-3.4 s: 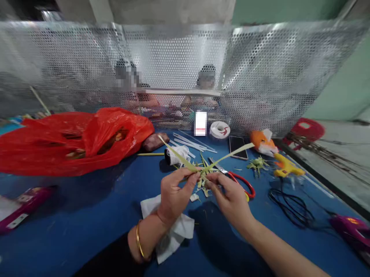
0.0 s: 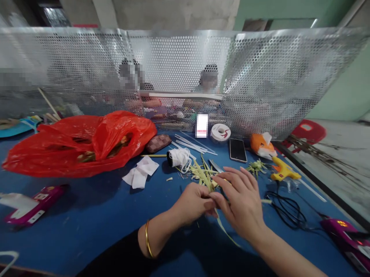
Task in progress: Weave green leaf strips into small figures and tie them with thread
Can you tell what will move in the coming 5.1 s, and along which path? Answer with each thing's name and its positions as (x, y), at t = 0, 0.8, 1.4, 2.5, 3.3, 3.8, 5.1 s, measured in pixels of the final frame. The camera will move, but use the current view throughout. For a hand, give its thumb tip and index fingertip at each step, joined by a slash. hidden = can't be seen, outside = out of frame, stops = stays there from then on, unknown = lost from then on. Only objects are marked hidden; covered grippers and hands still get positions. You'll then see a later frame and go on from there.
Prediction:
woven green leaf strip figure: (214, 199) (199, 183) (198, 184) (207, 189) (200, 183) (207, 190) (204, 183)
left hand: (221, 204)/(223, 211) (203, 173)/(205, 177) (203, 178)/(206, 179) (210, 181)/(214, 184) (201, 177)/(204, 178) (216, 186)/(215, 192) (207, 178)/(210, 183)
right hand: (217, 189)/(213, 181) (207, 213)/(197, 207) (198, 214)/(189, 210) (214, 182)/(213, 182) (211, 198)/(205, 198) (213, 186)/(213, 190) (223, 173)/(223, 179)

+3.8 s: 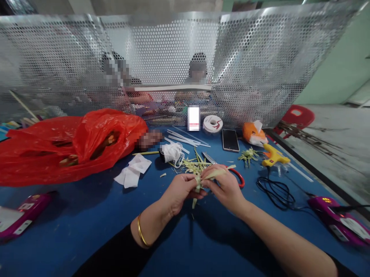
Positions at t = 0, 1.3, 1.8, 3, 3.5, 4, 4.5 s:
left hand: (207, 178)/(206, 184) (197, 171)/(201, 175) (202, 173)/(203, 179) (209, 178)/(207, 187) (204, 176)/(204, 184) (201, 176)/(202, 182) (201, 176)/(202, 182)
right hand: (204, 178)/(204, 182) (213, 164)/(214, 170) (205, 172)/(210, 176) (212, 164)/(208, 172) (207, 170)/(208, 182) (209, 174)/(212, 180) (209, 177)/(211, 181)

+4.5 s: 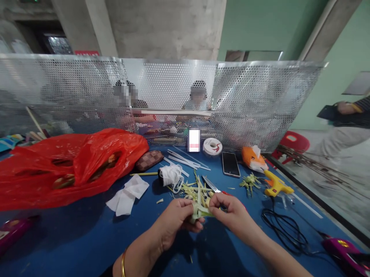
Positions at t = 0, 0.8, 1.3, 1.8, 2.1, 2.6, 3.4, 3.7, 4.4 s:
woven green leaf strip figure: (198, 211) (203, 214) (201, 214) (201, 213) (204, 211) (200, 205) (201, 209) (200, 209) (207, 221)
left hand: (203, 206)/(204, 213) (204, 214)/(210, 219) (208, 212)/(209, 217) (206, 204)/(202, 211) (208, 210)/(210, 208) (199, 193)/(203, 202) (201, 197)/(206, 209) (197, 196)/(205, 206) (208, 216)/(215, 228)
right hand: (212, 208)/(214, 213) (212, 210)/(215, 215) (207, 208)/(207, 212) (202, 210)/(209, 212) (206, 204)/(213, 210) (210, 201)/(210, 204) (207, 207)/(212, 209) (208, 208)/(209, 211) (213, 197)/(215, 203)

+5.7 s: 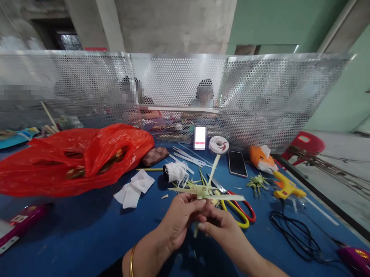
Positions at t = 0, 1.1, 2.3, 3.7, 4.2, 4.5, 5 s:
woven green leaf strip figure: (204, 195) (206, 199) (203, 200) (208, 218) (216, 239) (219, 245) (226, 251)
left hand: (209, 202)/(209, 200) (210, 203)/(209, 195) (208, 204)/(206, 205) (219, 217)/(219, 230) (229, 234)/(234, 259) (234, 233)/(243, 271) (239, 242)/outside
right hand: (197, 223)/(197, 223) (200, 255)/(206, 262) (225, 195)/(223, 200) (227, 186)/(238, 211) (209, 215)/(207, 220) (210, 210)/(217, 216) (215, 201)/(218, 211)

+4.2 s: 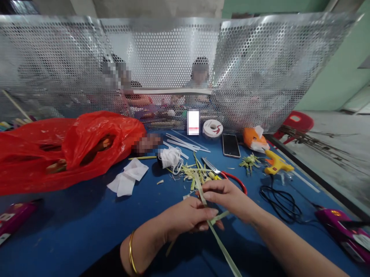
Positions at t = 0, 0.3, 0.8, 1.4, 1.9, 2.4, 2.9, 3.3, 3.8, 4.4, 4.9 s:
woven green leaf strip figure: (208, 215) (211, 220) (218, 224) (201, 194) (206, 197) (193, 179) (200, 182) (199, 182) (198, 180) (199, 183) (199, 179)
left hand: (221, 210)/(226, 230) (225, 209)/(233, 239) (230, 216)/(238, 250) (205, 182)/(212, 198) (211, 193)/(216, 205) (193, 172)/(199, 174) (206, 183)/(209, 177) (204, 183)/(206, 177) (202, 178)/(199, 175) (201, 181)/(197, 178) (203, 181)/(201, 177)
right hand: (202, 195)/(200, 200) (202, 190)/(209, 196) (207, 182)/(210, 190) (205, 178)/(205, 185) (210, 179)/(210, 183) (198, 196)/(199, 202) (201, 191)/(205, 206) (202, 194)/(209, 208) (200, 193)/(203, 206) (198, 202)/(201, 215) (207, 183)/(205, 183)

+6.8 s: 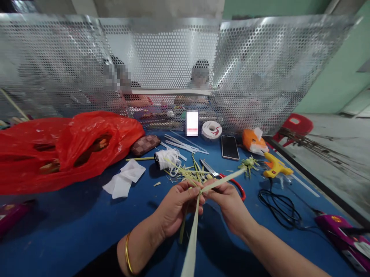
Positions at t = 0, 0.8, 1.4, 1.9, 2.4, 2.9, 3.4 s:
woven green leaf strip figure: (199, 191) (203, 204) (207, 209) (205, 209) (190, 176) (193, 181) (195, 186)
left hand: (201, 188)/(201, 188) (208, 203)/(206, 204) (217, 213)/(216, 220) (219, 221)/(216, 230) (191, 178)/(191, 172) (197, 184)/(196, 177) (197, 188)/(196, 182)
right hand: (202, 189)/(202, 192) (213, 175)/(213, 166) (201, 194)/(205, 201) (200, 195)/(201, 203) (225, 164)/(224, 165) (187, 194)/(188, 207) (188, 202)/(191, 215)

